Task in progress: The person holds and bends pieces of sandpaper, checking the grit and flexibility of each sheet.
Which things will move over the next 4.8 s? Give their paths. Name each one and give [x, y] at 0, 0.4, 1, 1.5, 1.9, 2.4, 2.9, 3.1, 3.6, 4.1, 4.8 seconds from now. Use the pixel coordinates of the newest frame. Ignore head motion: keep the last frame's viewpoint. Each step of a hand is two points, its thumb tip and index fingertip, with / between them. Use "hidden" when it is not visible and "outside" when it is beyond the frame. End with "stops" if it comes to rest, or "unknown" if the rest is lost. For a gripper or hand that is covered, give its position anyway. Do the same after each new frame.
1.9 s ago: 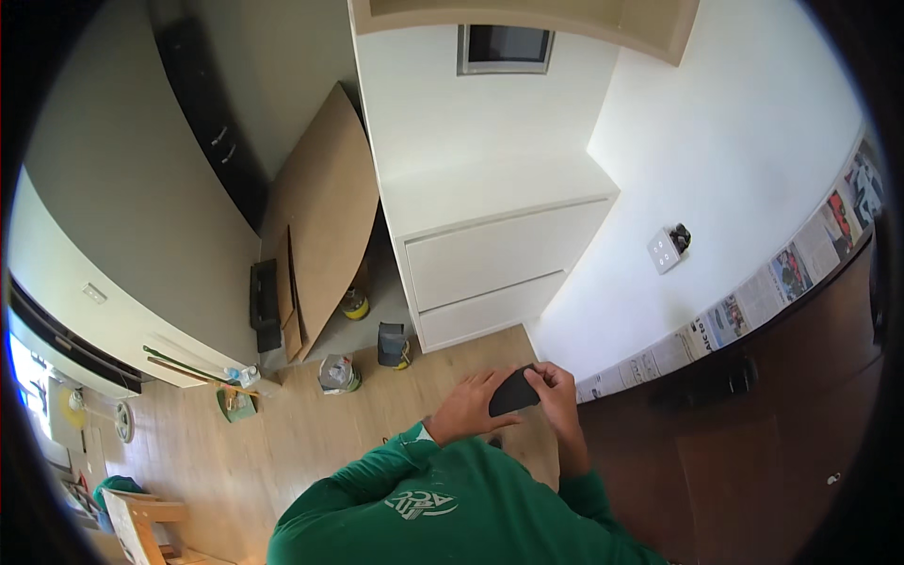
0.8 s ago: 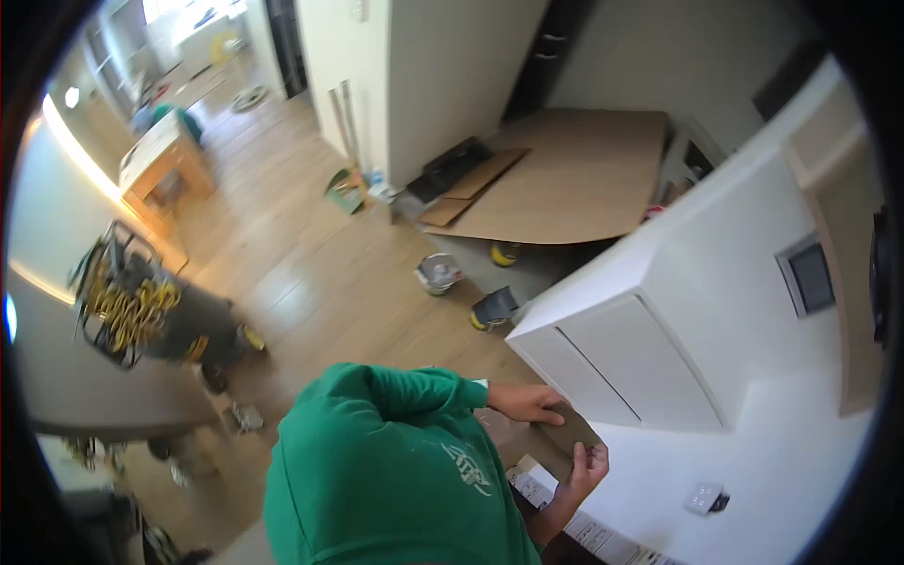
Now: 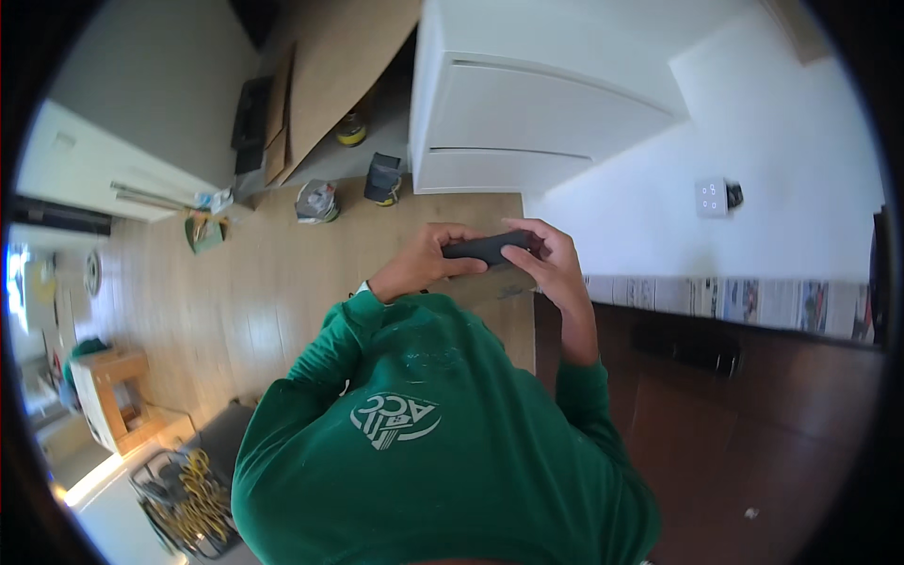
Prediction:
dark gray sandpaper sheet: [489, 253] [512, 253] [520, 270] [515, 266] [518, 265] [517, 258] [514, 249] [515, 250] [514, 290] [521, 262] [530, 268]
left hand: [486, 273]/[491, 250] [506, 255]/[510, 251] [517, 271]/[523, 252] [510, 264]/[514, 252] [505, 249]/[512, 250] [501, 238]/[503, 248] [501, 257]/[504, 244] [497, 256]/[500, 245] [517, 303]/[526, 292] [522, 283]/[528, 257] [527, 287]/[529, 273]
right hand: [515, 241]/[509, 221] [539, 249]/[538, 230] [547, 258]/[542, 244] [544, 258]/[544, 238] [545, 252]/[546, 234] [545, 253]/[544, 235] [541, 262]/[542, 253] [541, 263]/[540, 250] [538, 271]/[532, 254] [550, 278]/[557, 257] [558, 279]/[564, 260]

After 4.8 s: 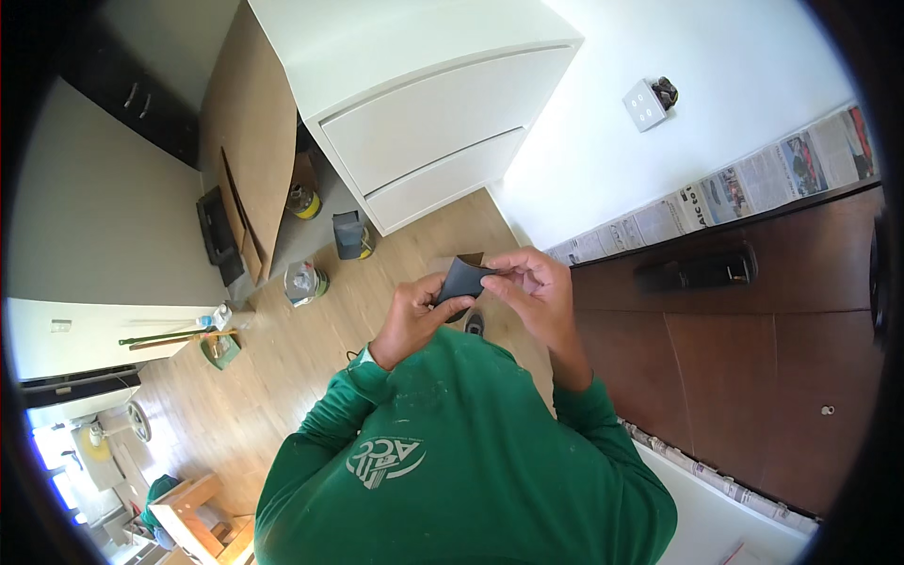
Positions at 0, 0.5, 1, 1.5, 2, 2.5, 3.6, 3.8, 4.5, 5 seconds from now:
dark gray sandpaper sheet: [462, 282] [470, 294] [472, 300] [484, 271] [450, 271] [464, 271] [463, 291] [462, 291] [467, 321] [467, 319]
left hand: [469, 301]/[469, 285] [476, 308]/[481, 295] [475, 306]/[485, 298] [474, 307]/[475, 283] [409, 265]/[422, 247] [429, 273]/[436, 251] [439, 286]/[444, 281] [438, 285]/[442, 284] [451, 300]/[445, 309] [461, 296]/[460, 303]
right hand: [490, 282]/[490, 260] [491, 286]/[488, 268] [497, 274]/[498, 265] [514, 265]/[520, 243] [508, 273]/[493, 275] [504, 284]/[505, 275] [498, 273]/[500, 262] [496, 276]/[498, 261] [480, 289]/[482, 295] [486, 282]/[478, 283]

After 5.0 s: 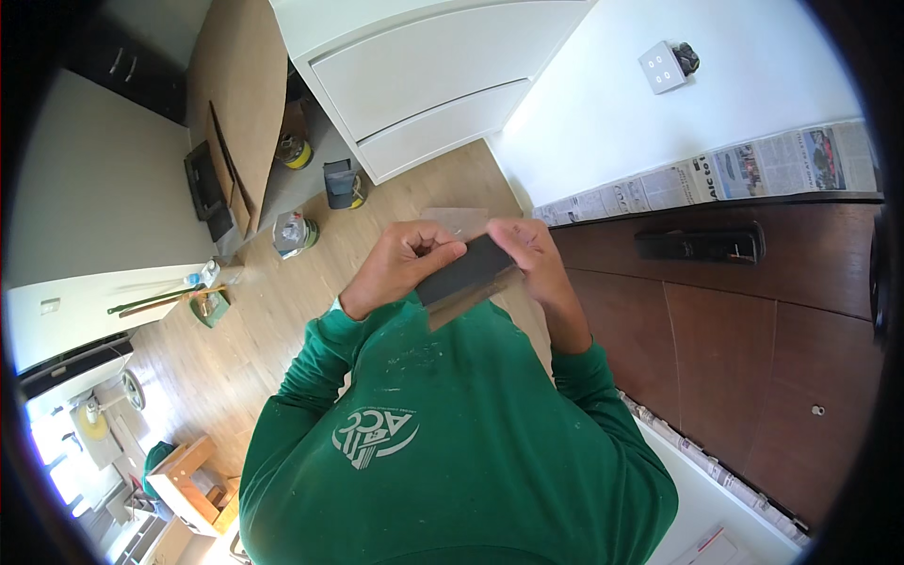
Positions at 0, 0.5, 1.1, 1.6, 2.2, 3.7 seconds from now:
dark gray sandpaper sheet: [465, 274] [469, 244] [469, 230] [477, 230] [479, 211] [450, 214]
left hand: [459, 249]/[456, 256] [453, 233]/[448, 234] [455, 249]/[456, 214] [454, 244]/[460, 212] [462, 229]/[468, 207] [433, 199]/[454, 188]
right hand: [486, 234]/[477, 235] [490, 229]/[496, 209] [489, 205]/[502, 186] [489, 205]/[493, 190] [500, 186]/[507, 189] [478, 223]/[479, 218]

